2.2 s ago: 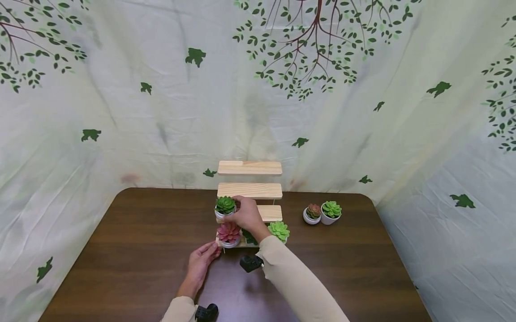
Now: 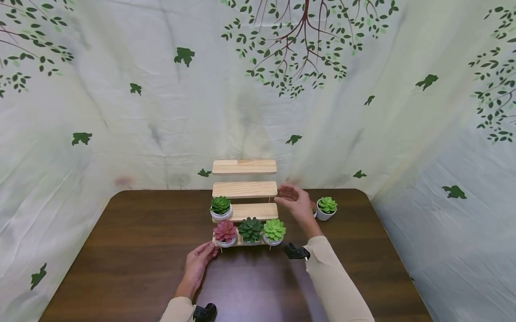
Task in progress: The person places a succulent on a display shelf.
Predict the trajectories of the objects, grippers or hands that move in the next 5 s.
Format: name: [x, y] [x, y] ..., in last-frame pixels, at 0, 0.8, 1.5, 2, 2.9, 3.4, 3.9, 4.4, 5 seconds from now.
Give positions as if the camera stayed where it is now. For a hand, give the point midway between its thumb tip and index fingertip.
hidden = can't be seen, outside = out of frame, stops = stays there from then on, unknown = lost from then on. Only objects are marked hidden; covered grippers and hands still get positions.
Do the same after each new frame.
right hand: [270, 192] [311, 200] [327, 206] [324, 208] [320, 207] [325, 209] [326, 209] [326, 208] [318, 203]

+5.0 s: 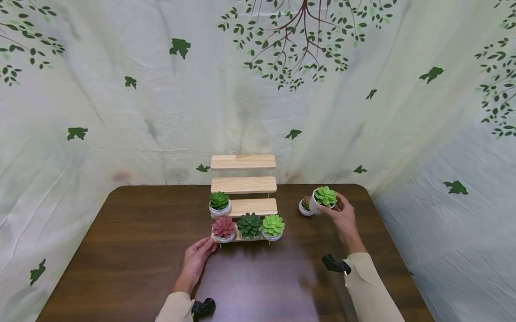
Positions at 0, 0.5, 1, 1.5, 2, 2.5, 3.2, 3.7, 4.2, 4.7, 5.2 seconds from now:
light green succulent in larger white pot: [323, 199] [305, 195] [287, 193] [269, 192] [256, 193] [247, 195] [243, 197] stops
right hand: [317, 199] [299, 193] [281, 192] [263, 191] [249, 191] [239, 194] [235, 197] [235, 198] [235, 200] [241, 197] [262, 192]

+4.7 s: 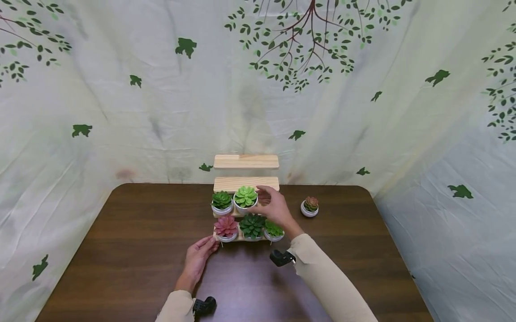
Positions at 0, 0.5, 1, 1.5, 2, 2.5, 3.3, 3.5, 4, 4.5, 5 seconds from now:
right hand: [244, 197] [265, 193] [288, 191] [306, 195] [307, 202] [303, 207] [303, 208] [304, 209] [303, 211] [301, 210] [294, 207]

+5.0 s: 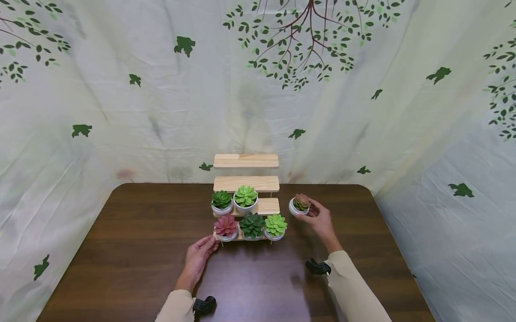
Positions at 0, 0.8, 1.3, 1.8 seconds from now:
reddish-brown succulent in small white pot: [300, 205] [284, 200] [275, 201] [272, 202]
right hand: [294, 206] [278, 201] [269, 202] [266, 202]

